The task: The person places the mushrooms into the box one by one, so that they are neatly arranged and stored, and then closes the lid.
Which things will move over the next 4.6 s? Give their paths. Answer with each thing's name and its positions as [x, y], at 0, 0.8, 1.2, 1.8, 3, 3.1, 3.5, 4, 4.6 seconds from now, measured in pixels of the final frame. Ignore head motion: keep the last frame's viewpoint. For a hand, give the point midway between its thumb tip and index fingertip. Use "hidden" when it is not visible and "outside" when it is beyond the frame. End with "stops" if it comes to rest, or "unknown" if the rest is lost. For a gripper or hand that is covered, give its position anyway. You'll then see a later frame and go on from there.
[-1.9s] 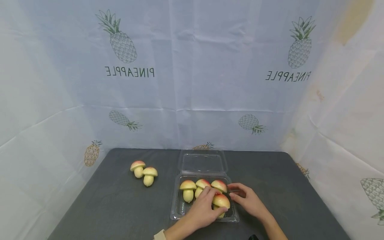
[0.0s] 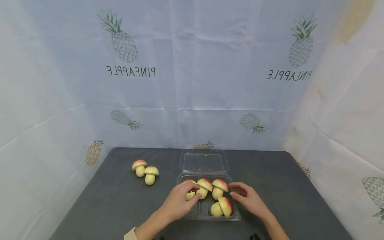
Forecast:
yellow toy mushroom with red cap: [151, 175] [151, 175] [151, 175] [152, 174] [157, 177] [159, 177] [163, 179] [167, 176] [177, 176]
left hand: [201, 196] [175, 184] [164, 174] [155, 168] [159, 173] [161, 174] [165, 175] [169, 173] [180, 174]

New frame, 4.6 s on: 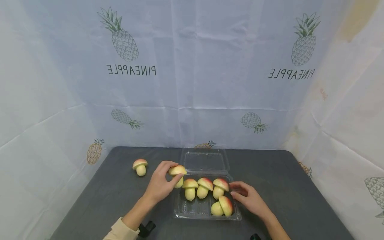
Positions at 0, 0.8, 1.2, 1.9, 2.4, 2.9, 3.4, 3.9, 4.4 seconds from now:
yellow toy mushroom with red cap: [178, 175] [196, 185] [203, 194] [208, 203] stops
left hand: [180, 173] [199, 184] [207, 191] [212, 203] [211, 204] [198, 194] [182, 187] [167, 179] [153, 170]

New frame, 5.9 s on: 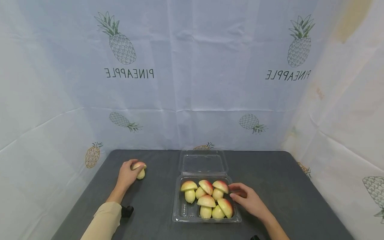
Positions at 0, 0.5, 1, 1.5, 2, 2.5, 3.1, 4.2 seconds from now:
yellow toy mushroom with red cap: [140, 170] [141, 172] [147, 171] [154, 172] [161, 175] [167, 179] [176, 183] [187, 198]
left hand: [138, 165] [139, 167] [148, 167] [156, 169] [163, 172] [168, 176] [179, 181] [190, 196]

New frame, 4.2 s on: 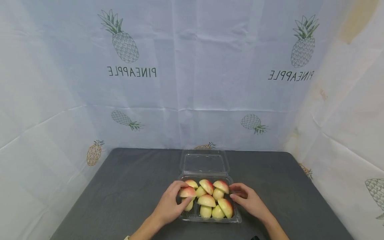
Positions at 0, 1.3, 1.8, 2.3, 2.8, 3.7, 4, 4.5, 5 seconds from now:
yellow toy mushroom with red cap: [188, 197] [187, 207] stops
clear plastic box with hinged lid: [206, 189] [206, 189] [206, 189] [206, 189] [206, 189] [205, 190] [205, 190] [205, 184] [205, 179]
left hand: [191, 196] [186, 197] [181, 188] [177, 180] [176, 172] [179, 167] [180, 166] [180, 161] [179, 156]
right hand: [231, 193] [230, 193] [234, 188] [235, 179] [233, 171] [229, 170] [229, 170] [229, 164] [231, 158]

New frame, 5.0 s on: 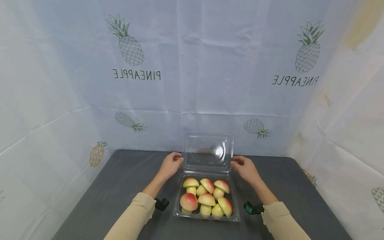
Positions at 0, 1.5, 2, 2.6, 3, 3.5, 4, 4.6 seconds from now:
clear plastic box with hinged lid: [207, 183] [207, 189] [206, 193] [207, 195] [207, 196] [206, 195] [206, 195] [205, 191]
left hand: [182, 159] [176, 165] [176, 174] [178, 186] [178, 189] [179, 189] [181, 195] [183, 193]
right hand: [233, 162] [239, 170] [239, 178] [235, 189] [235, 192] [234, 193] [234, 192] [233, 190]

